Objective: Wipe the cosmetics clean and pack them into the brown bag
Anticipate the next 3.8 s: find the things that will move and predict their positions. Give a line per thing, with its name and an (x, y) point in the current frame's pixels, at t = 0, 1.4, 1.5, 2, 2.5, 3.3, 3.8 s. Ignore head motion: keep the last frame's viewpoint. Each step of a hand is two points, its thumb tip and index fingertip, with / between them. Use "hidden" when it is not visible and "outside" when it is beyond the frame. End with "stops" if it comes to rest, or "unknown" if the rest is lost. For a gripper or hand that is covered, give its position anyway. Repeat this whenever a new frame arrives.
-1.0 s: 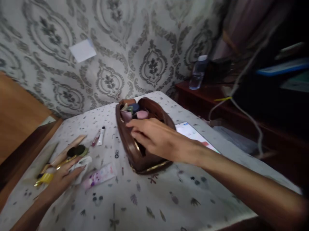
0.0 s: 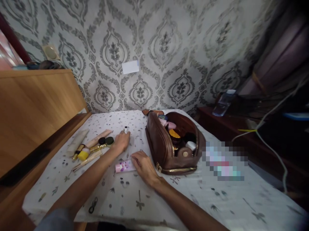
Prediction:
white wipe: hidden hidden hidden (121, 160) (123, 152) (115, 152) (111, 154)
white tube with black cap: (126, 130) (129, 133) (128, 133) (130, 153) (127, 154) (125, 154) (121, 157)
left hand: (128, 138)/(129, 135) (128, 139)/(126, 136) (127, 140)/(126, 136) (119, 161)/(123, 157) (120, 153)/(126, 147) (116, 149)/(116, 154) (111, 146)/(110, 150)
right hand: (133, 159)/(129, 159) (135, 153)/(132, 149) (135, 151)/(133, 148) (136, 148)/(136, 151) (129, 156)/(133, 154) (131, 155)/(135, 154) (127, 159)/(128, 159)

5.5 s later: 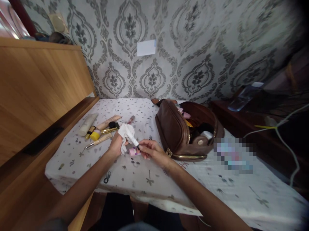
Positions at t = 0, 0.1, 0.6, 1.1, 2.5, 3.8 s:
white wipe: (125, 133) (126, 133) (135, 135) (127, 134) (125, 134) (183, 168)
white tube with black cap: (133, 139) (133, 140) (137, 145) (135, 139) (135, 141) (192, 182)
left hand: (129, 127)/(129, 134) (130, 128)/(129, 133) (142, 141)/(139, 138) (130, 127)/(128, 132) (127, 130)/(126, 133) (191, 158)/(183, 159)
right hand: (138, 147)/(137, 148) (137, 148)/(137, 148) (135, 148)/(141, 149) (137, 146)/(139, 149) (141, 147)/(136, 142) (189, 184)/(179, 177)

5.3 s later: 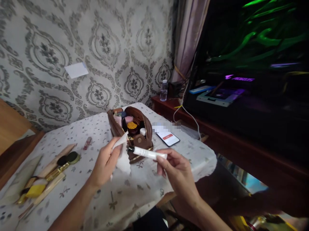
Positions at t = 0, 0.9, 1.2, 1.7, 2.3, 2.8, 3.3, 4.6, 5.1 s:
white wipe: (123, 156) (123, 143) (124, 142) (124, 142) (125, 148) (90, 166) (52, 185) (55, 182) (53, 175)
white tube with black cap: (146, 153) (127, 121) (121, 127) hidden hidden hidden hidden hidden hidden
slim beige tube with metallic cap: (49, 188) (49, 188) (49, 188) (49, 188) (49, 188) (49, 188) (53, 186) (82, 167) (80, 172)
left hand: (122, 144)/(127, 142) (117, 142)/(127, 131) (118, 141)/(127, 131) (119, 142)/(126, 132) (117, 150)/(124, 138) (83, 170)/(91, 164) (46, 193)/(44, 191) (56, 166)/(61, 174) (40, 162)/(56, 160)
right hand: (156, 155)/(154, 154) (128, 118)/(128, 123) (122, 123)/(120, 126) (122, 125)/(115, 121) (121, 119)/(117, 120) (91, 170)/(85, 173) (91, 170)/(89, 167) (83, 165)/(90, 169) (78, 177)/(88, 178)

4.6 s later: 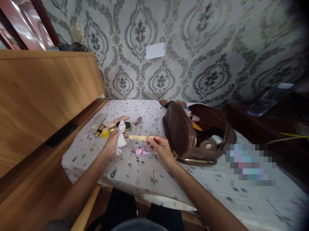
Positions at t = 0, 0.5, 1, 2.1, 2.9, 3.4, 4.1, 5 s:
white wipe: (121, 137) (122, 132) (132, 139) (141, 138) (131, 140) (133, 138) (150, 148) (192, 131)
slim beige tube with metallic cap: (139, 138) (135, 141) (139, 141) (140, 136) (147, 136) (137, 139) (143, 127) (257, 124)
left hand: (125, 127)/(124, 134) (119, 119)/(125, 123) (130, 120)/(133, 122) (145, 129)/(142, 133) (141, 142)/(133, 145) (128, 118)/(135, 128) (155, 137)/(155, 141) (194, 129)/(196, 124)
right hand: (146, 138)/(146, 143) (139, 144)/(141, 149) (140, 143)/(143, 150) (140, 149)/(143, 154) (164, 129)/(168, 137) (143, 145)/(146, 158) (151, 145)/(147, 157) outside/(291, 127)

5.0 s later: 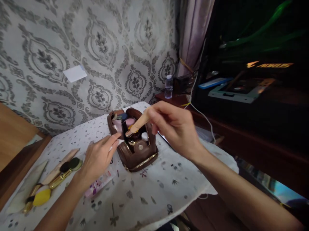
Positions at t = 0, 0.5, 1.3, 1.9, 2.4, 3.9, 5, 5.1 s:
white wipe: (118, 143) (117, 145) (118, 144) (114, 146) (74, 159) (65, 184) (64, 196) (69, 194)
slim beige tube with metallic cap: (139, 123) (126, 128) hidden hidden hidden hidden hidden hidden
shiny gold cosmetic tube: (59, 180) (59, 180) (59, 180) (59, 180) (59, 180) (72, 170) (79, 190) (80, 187)
left hand: (117, 142)/(121, 134) (113, 144)/(121, 135) (115, 144)/(121, 135) (110, 149)/(117, 136) (73, 160)/(78, 157) (68, 177)/(69, 161) (64, 173)/(75, 181) (66, 175)/(78, 178)
right hand: (149, 108)/(147, 121) (125, 122)/(128, 130) (120, 130)/(118, 131) (120, 130)/(117, 132) (119, 127)/(116, 128) (82, 182)/(79, 174) (76, 198)/(77, 189) (72, 198)/(78, 188)

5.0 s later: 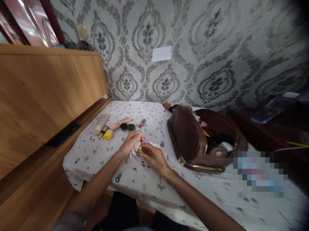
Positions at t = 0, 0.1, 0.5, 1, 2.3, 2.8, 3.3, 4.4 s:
white wipe: (136, 147) (141, 148) (143, 146) (145, 150) (135, 155) (193, 158) (215, 180) hidden
shiny gold cosmetic tube: (140, 150) (141, 147) (144, 139) (147, 146) (143, 138) (229, 134) (245, 140) (208, 127)
left hand: (142, 132)/(142, 142) (146, 135)/(146, 141) (152, 144)/(152, 141) (152, 149)/(150, 149) (148, 140)/(144, 138) (207, 161)/(202, 149) (221, 181)/(229, 171) (188, 162)/(209, 160)
right hand: (139, 153)/(138, 147) (139, 152)/(141, 147) (144, 150)/(145, 142) (150, 142)/(148, 141) (157, 139)/(154, 139) (273, 141)/(264, 133) (270, 137)/(259, 131) (234, 118)/(228, 121)

